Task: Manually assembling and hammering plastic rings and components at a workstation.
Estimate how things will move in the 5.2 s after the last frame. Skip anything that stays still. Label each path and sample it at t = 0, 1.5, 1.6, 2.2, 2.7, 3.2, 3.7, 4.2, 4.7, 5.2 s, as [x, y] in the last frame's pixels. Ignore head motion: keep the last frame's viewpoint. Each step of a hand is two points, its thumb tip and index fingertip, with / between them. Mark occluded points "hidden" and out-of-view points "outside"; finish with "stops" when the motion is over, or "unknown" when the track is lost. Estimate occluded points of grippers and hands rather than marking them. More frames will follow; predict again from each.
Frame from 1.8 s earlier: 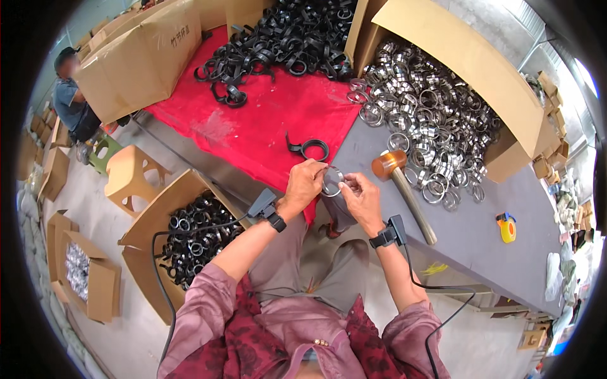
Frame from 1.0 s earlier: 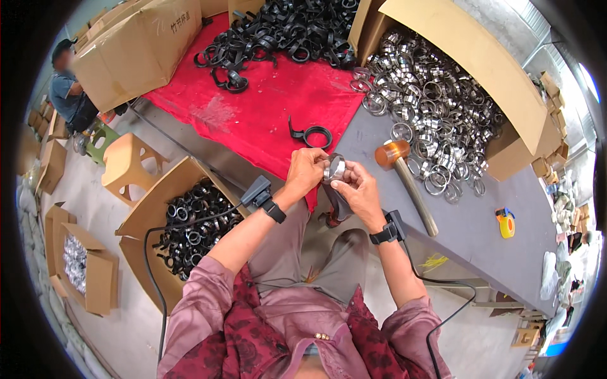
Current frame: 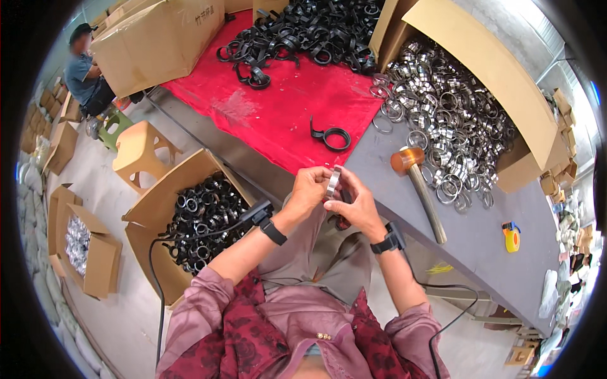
shiny metal ring: [333, 183] [334, 214] [336, 217] [337, 214] [332, 215] [347, 219] [358, 225] [330, 218] [311, 236] [308, 244]
black plastic ring holder: [335, 139] [335, 139] [335, 139] [335, 139] [335, 139] [335, 139] [327, 130] [325, 219] [308, 233] [305, 241]
left hand: [337, 180]/[337, 177] [319, 223]/[317, 221] [318, 226]/[317, 223] [323, 220]/[329, 200] [321, 207]/[331, 196] [326, 188]/[330, 173] [319, 143]/[318, 138] [317, 201]/[331, 199] [300, 192]/[318, 219] [307, 197]/[314, 229]
right hand: [324, 206]/[336, 168] [351, 208]/[337, 193] [354, 208]/[335, 197] [325, 232]/[349, 196] [322, 238]/[347, 197] [334, 232]/[355, 204] [344, 237]/[368, 210] [328, 239]/[348, 199] [312, 256]/[326, 216] [311, 264]/[318, 221]

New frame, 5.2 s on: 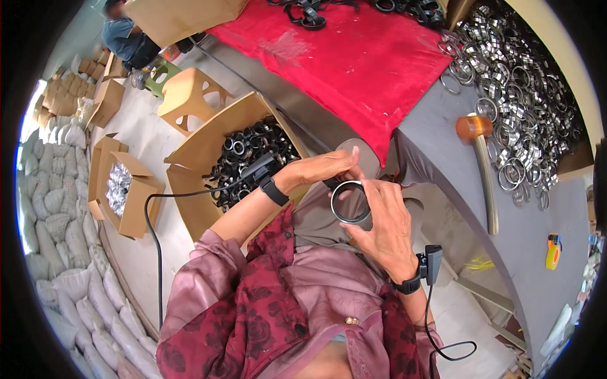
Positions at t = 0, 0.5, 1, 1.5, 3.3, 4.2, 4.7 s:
shiny metal ring: [350, 202] [350, 202] [351, 201] [355, 191] [387, 111] [393, 114] [387, 114]
black plastic ring holder: [347, 198] [347, 198] [349, 199] [353, 191] [385, 113] [391, 116] [385, 116]
orange-headed mallet: [481, 152] [481, 152] [481, 152] [481, 152] [473, 149] [412, 81] [472, 89]
left hand: [357, 148]/[360, 186] [361, 165]/[361, 189] [358, 186]/[363, 191] [358, 176]/[363, 180] [372, 126]/[373, 142] [380, 130]/[376, 145] [375, 132]/[372, 146]
right hand: [350, 226]/[365, 178] [351, 224]/[364, 178] [354, 224]/[365, 177] [352, 214]/[369, 168] [470, 177]/[466, 161] [440, 133]/[433, 80] [470, 158]/[490, 110]

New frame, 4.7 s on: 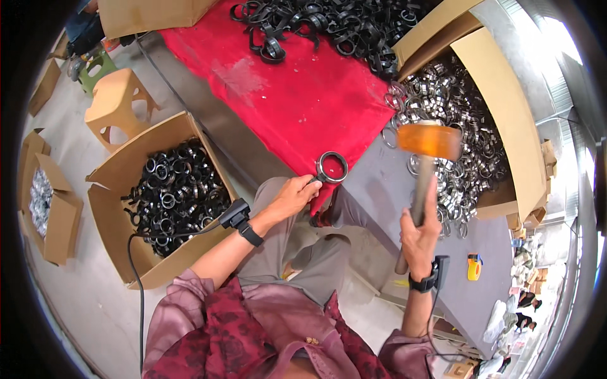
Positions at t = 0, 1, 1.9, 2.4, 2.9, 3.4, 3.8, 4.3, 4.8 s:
shiny metal ring: [390, 137] [390, 137] [390, 137] [390, 137] [382, 149] [364, 174] stops
black plastic ring holder: [272, 53] [272, 53] [272, 53] [272, 53] [272, 53] [276, 52] [288, 53] [332, 130] [344, 154]
orange-headed mallet: [426, 168] [404, 145] [377, 203] [404, 177] [410, 196] stops
left hand: [319, 183]/[314, 195] [325, 185]/[318, 193] [315, 183]/[312, 193] [180, 175]/[168, 170] [242, 107]/[241, 90] [273, 52]/[276, 46] [279, 61]/[275, 54] [318, 142]/[316, 138] [333, 169]/[331, 163]
right hand: [408, 215]/[433, 178] [393, 194]/[408, 154] [363, 238]/[389, 207] [399, 182]/[406, 168] [379, 157]/[381, 156] [379, 177]/[372, 179] [363, 183]/[380, 170] [361, 180]/[370, 158] [350, 187]/[375, 165]

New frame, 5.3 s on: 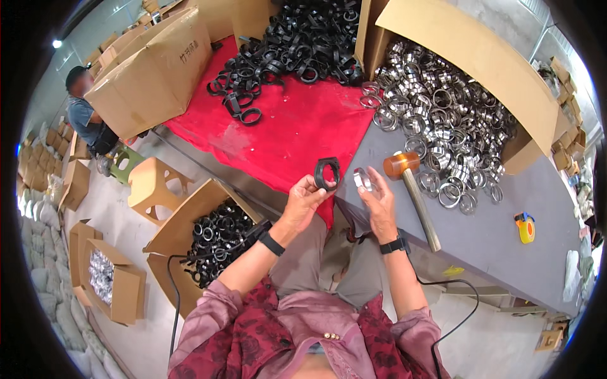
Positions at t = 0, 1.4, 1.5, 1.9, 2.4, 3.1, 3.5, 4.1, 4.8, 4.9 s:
shiny metal ring: [362, 181] [310, 236] [308, 236] [306, 230] [303, 232] [288, 254] [288, 262] [295, 268] [300, 260] [301, 263]
black plastic ring holder: [327, 174] [304, 242] [306, 243] [307, 241] [298, 255] [276, 239] [280, 247] [289, 246] [283, 237] [284, 240]
left hand: [325, 190]/[321, 183] [296, 251]/[298, 222] [297, 250]/[300, 221] [296, 245]/[300, 231] [291, 261]/[294, 243] [268, 246]/[269, 250] [263, 249]/[270, 256] [279, 258]/[281, 261] [281, 249]/[286, 253] [283, 248]/[286, 253]
right hand: [360, 188]/[368, 168] [305, 253]/[312, 219] [302, 251]/[312, 217] [297, 245]/[329, 204] [294, 245]/[328, 202] [292, 269]/[296, 227] [289, 274]/[289, 239] [290, 277]/[311, 246] [300, 280]/[316, 222] [303, 284]/[312, 223]

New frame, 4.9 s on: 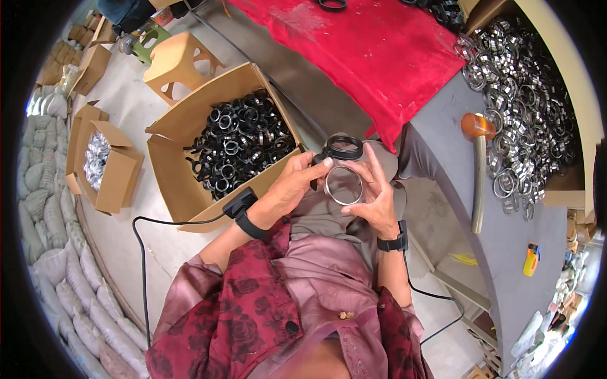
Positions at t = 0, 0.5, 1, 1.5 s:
shiny metal ring: [344, 185] [337, 171] [348, 174] [360, 171]
black plastic ring holder: [343, 148] [335, 137] [349, 159] [360, 167]
left hand: [329, 159]/[328, 166] [332, 169]/[329, 158] [346, 190]/[337, 180] [346, 190]/[337, 183]
right hand: [341, 212]/[372, 142] [354, 181]/[380, 145] [342, 183]/[349, 161] [344, 190]/[354, 158]

